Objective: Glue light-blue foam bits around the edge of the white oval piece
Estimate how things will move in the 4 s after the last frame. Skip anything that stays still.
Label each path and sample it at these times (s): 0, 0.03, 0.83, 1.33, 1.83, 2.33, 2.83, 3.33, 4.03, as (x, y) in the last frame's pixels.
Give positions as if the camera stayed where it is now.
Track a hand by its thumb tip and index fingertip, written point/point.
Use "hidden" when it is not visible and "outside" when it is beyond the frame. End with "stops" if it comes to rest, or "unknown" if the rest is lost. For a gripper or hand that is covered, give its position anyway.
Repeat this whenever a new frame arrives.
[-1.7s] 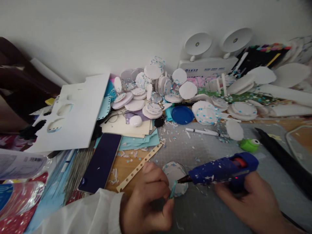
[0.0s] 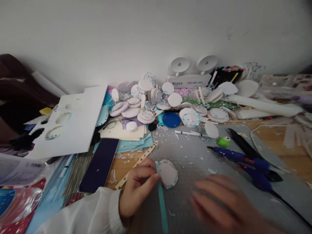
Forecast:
teal tweezers: (161, 197) (161, 196) (212, 160) (201, 164) (200, 168) (199, 166) (208, 154) (218, 150) (211, 149)
left hand: (163, 174)/(165, 190) (163, 173)/(165, 190) (174, 189)/(175, 178) (174, 190)/(175, 178) (172, 183)/(174, 179) (170, 180)/(174, 178) (170, 189)/(179, 176) (166, 183)/(180, 175) (171, 199)/(169, 155)
right hand: (197, 204)/(186, 203) (197, 204)/(186, 203) (201, 162)/(200, 160) (192, 165)/(194, 170) (192, 168)/(189, 169) (192, 167)/(190, 166) (200, 155)/(200, 153) (207, 152)/(208, 148) (200, 149)/(204, 147)

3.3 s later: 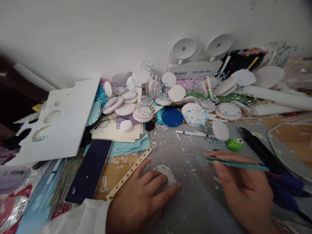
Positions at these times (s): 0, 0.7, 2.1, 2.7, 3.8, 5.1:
teal tweezers: (230, 163) (221, 160) (195, 138) (221, 165) (214, 198) (226, 192)
left hand: (164, 196)/(180, 186) (169, 212)/(167, 163) (170, 210)/(166, 168) (165, 218)/(167, 180) (156, 182)/(161, 187) (186, 199)/(178, 199)
right hand: (215, 163)/(216, 159) (206, 160)/(212, 158) (183, 138)/(185, 140) (206, 164)/(211, 165) (196, 196)/(204, 199) (216, 199)/(217, 191)

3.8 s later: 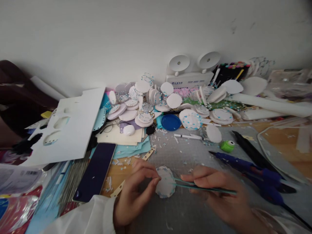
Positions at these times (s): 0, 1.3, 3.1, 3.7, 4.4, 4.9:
teal tweezers: (205, 188) (213, 181) outside (268, 222) (247, 226) (228, 209)
left hand: (156, 179)/(160, 182) (180, 186)/(174, 190) (166, 204)/(167, 161) (173, 217)/(165, 168) (190, 217)/(193, 216) (185, 211)/(188, 215)
right hand: (191, 189)/(196, 188) (204, 186)/(207, 181) (233, 225)/(229, 223) (244, 216)/(249, 221) (235, 233)/(246, 231) (226, 209)/(229, 205)

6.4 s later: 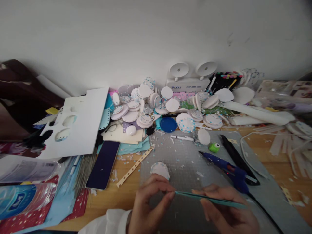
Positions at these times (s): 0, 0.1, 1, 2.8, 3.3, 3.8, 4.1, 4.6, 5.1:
blue hot glue gun: (232, 170) (232, 170) (232, 170) hidden hidden hidden (226, 161) stops
teal tweezers: (210, 198) (210, 198) (143, 197) (169, 203) (169, 203) (161, 199) (146, 221) outside outside
left hand: (174, 192)/(176, 197) (173, 191)/(175, 196) (145, 175)/(144, 189) (171, 212)/(160, 218) (171, 213)/(159, 219) (162, 208)/(153, 217) (149, 211)/(146, 227) outside (195, 225)/outside

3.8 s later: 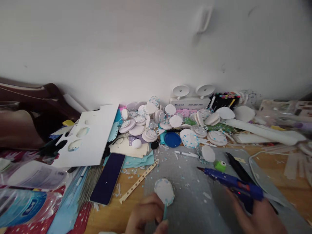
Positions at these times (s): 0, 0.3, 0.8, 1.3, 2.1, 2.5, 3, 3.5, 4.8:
teal tweezers: (165, 215) outside outside outside (200, 177) (196, 185) (195, 185) (194, 182) (208, 176)
left hand: (166, 223)/outside (153, 227)/outside outside outside (169, 211)/(165, 175) (170, 212)/(164, 173) (170, 209)/(166, 173) (170, 211)/(165, 173) (167, 210)/(166, 176)

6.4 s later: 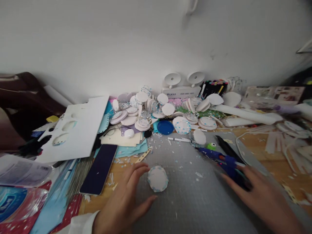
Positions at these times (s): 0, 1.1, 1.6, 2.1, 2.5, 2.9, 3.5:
blue hot glue gun: (225, 162) hidden (256, 148) stops
teal tweezers: hidden hidden hidden (260, 184) (182, 152) (165, 152) (171, 149)
left hand: (150, 194)/(151, 170) (148, 195)/(154, 185) unknown

